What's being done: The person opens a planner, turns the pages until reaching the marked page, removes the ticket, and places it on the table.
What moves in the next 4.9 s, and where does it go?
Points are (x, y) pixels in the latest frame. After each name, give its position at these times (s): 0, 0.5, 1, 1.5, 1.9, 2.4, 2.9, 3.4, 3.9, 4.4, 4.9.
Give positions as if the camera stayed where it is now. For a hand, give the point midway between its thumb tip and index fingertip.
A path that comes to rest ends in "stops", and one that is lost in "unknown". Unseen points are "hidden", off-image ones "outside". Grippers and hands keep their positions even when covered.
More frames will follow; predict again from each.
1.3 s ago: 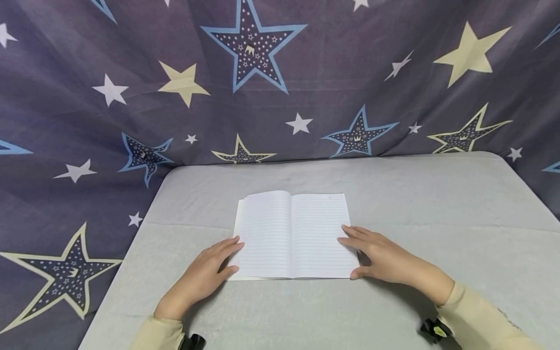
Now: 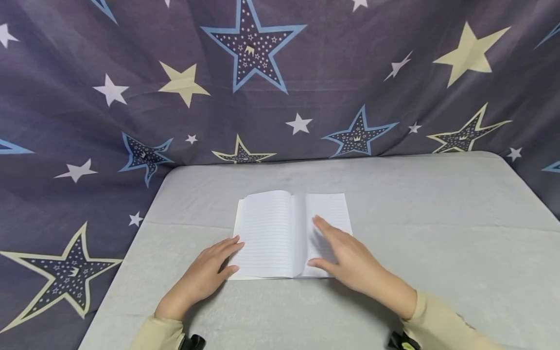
right hand: (306, 239) (276, 281) (278, 286) (306, 265) (336, 255) (335, 253) (330, 230) (289, 257) (280, 282) (287, 278) (330, 257)

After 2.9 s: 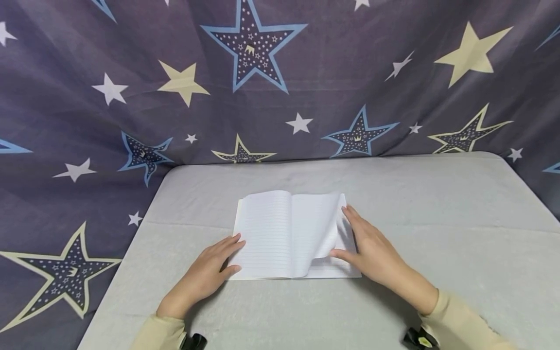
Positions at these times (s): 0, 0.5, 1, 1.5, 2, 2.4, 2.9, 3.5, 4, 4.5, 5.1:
right hand: (330, 230) (288, 258) (280, 283) (287, 278) (330, 258) (337, 257) (335, 254) (338, 259) (331, 238) (291, 245) (279, 286)

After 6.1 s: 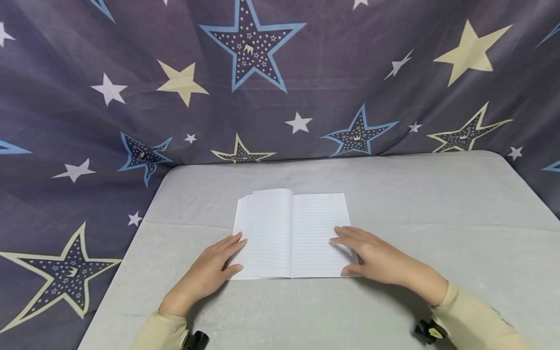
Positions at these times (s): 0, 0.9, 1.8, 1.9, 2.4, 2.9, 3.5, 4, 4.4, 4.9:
right hand: (330, 256) (336, 253) (333, 254) (332, 251) (319, 227) (274, 263) (274, 282) (327, 258) (337, 255) (330, 245)

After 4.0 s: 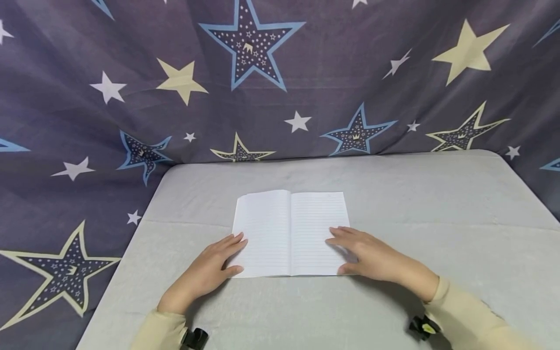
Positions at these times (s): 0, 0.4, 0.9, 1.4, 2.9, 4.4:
right hand: (326, 256) (336, 253) (329, 243) (293, 244) (327, 256) (268, 265)

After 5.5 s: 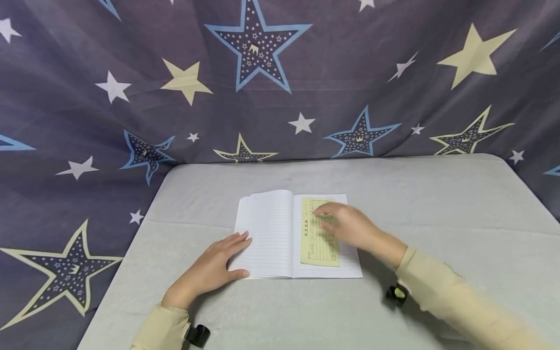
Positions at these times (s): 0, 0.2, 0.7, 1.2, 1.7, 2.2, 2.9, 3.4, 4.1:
yellow paper ticket: (319, 232) (319, 232) (319, 231) (321, 228) (377, 211) (393, 212) stops
right hand: (309, 221) (319, 205) (318, 203) (324, 200) (377, 182) (390, 185) (340, 232) (330, 253) (332, 253)

